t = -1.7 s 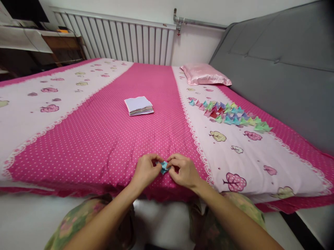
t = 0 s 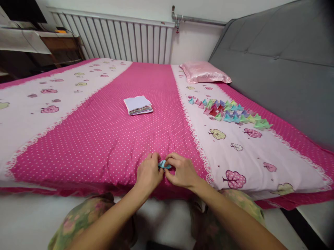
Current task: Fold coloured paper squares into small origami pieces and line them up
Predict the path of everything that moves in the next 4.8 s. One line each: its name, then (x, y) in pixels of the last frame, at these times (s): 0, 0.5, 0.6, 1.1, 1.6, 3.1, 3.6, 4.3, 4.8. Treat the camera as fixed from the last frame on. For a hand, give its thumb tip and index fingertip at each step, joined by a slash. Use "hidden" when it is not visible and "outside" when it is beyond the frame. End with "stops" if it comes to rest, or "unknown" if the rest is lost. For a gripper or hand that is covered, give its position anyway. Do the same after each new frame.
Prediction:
light blue origami boat: (164, 165) (165, 160) (165, 156) (165, 153) (165, 154) (165, 157) stops
left hand: (159, 167)/(159, 161) (164, 164)/(162, 154) (166, 161)/(162, 150) (166, 153)/(167, 149) (167, 156)/(166, 149) (167, 157)/(171, 153) (164, 151)/(169, 148) (161, 145)/(172, 150) (172, 159)/(172, 154)
right hand: (167, 170)/(164, 168) (169, 162)/(166, 160) (171, 159)/(167, 157) (170, 160)/(166, 155) (171, 158)/(168, 157) (169, 162)/(165, 163) (168, 164)/(168, 152) (164, 167)/(165, 155) (164, 168)/(166, 151)

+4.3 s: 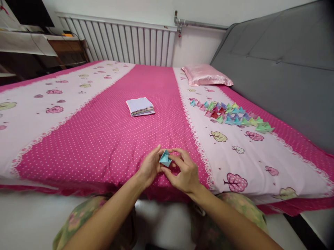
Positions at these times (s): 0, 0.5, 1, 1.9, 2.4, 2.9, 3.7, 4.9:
light blue origami boat: (165, 159) (167, 159) (167, 156) (165, 155) (164, 155) (170, 149) (206, 109) (175, 107)
left hand: (163, 146)/(174, 151) (174, 160)/(174, 155) (170, 154)/(173, 150) (156, 142)/(168, 143) (155, 142)/(166, 143) (158, 142)/(168, 144) (168, 104)/(171, 108) (170, 99)/(177, 101)
right hand: (165, 168)/(166, 156) (166, 169)/(167, 152) (169, 165)/(172, 153) (172, 162)/(171, 155) (171, 162)/(168, 159) (174, 158)/(171, 156) (211, 115)/(208, 115) (185, 99)/(183, 96)

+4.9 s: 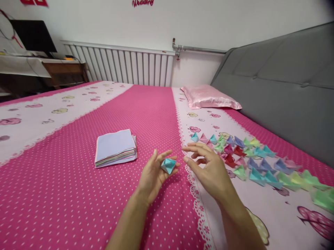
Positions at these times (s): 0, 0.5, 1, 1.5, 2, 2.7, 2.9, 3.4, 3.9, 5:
light blue origami boat: (168, 165) (168, 169) (174, 158) (171, 158) (170, 160) (167, 161) (166, 161) (163, 161) (164, 160) (166, 167)
left hand: (159, 150)/(172, 150) (159, 152)/(176, 154) (167, 157)/(172, 155) (167, 158)/(170, 158) (172, 162)/(170, 152) (168, 162)/(167, 154) (169, 161)/(167, 155) (165, 159)/(162, 152) (165, 158)/(162, 156) (168, 163)/(168, 163)
right hand: (186, 156)/(182, 148) (175, 169)/(168, 164) (179, 156)/(177, 154) (177, 156)/(174, 156) (174, 161)/(171, 157) (171, 163)/(165, 156) (171, 164)/(166, 156) (173, 165)/(169, 157) (171, 164)/(165, 159) (171, 162)/(172, 164)

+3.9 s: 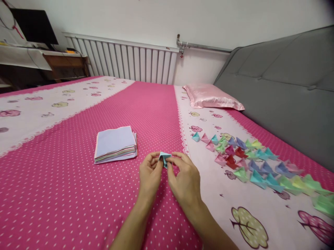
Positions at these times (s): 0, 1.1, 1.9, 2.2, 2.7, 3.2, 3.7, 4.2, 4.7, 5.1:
light blue origami boat: (165, 159) (167, 166) (164, 163) (164, 163) (169, 157) (187, 152) (186, 153) (187, 153) (187, 152) (189, 150)
left hand: (166, 157)/(163, 155) (169, 162)/(169, 162) (165, 161)/(163, 161) (166, 162)/(163, 161) (167, 157)/(164, 156) (165, 157)/(163, 159) stops
right hand: (172, 164)/(166, 159) (172, 162)/(173, 164) (169, 172)/(166, 168) (168, 171)/(163, 169) (176, 162)/(170, 163) (193, 155)/(189, 155) (191, 159)/(195, 152) (186, 157)/(193, 154) (182, 159)/(183, 164) (179, 160)/(183, 152)

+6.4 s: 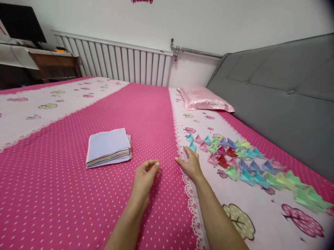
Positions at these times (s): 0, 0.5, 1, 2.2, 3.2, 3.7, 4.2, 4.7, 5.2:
left hand: (162, 162)/(159, 162) (161, 162)/(159, 162) (161, 162)/(160, 162) (161, 162)/(159, 162) (151, 158)/(148, 158) stops
right hand: (177, 157)/(184, 147) (183, 154)/(186, 150) (181, 156)/(187, 150) (187, 156)/(195, 150) (186, 156)/(192, 152) (177, 158)/(186, 150) unknown

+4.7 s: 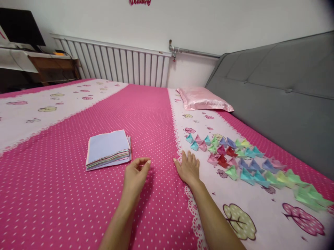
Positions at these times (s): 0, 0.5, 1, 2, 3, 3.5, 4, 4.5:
left hand: (152, 160)/(150, 160) (151, 160)/(149, 160) (113, 154)/(111, 150) (123, 152)/(115, 149) (119, 152)/(116, 150) stops

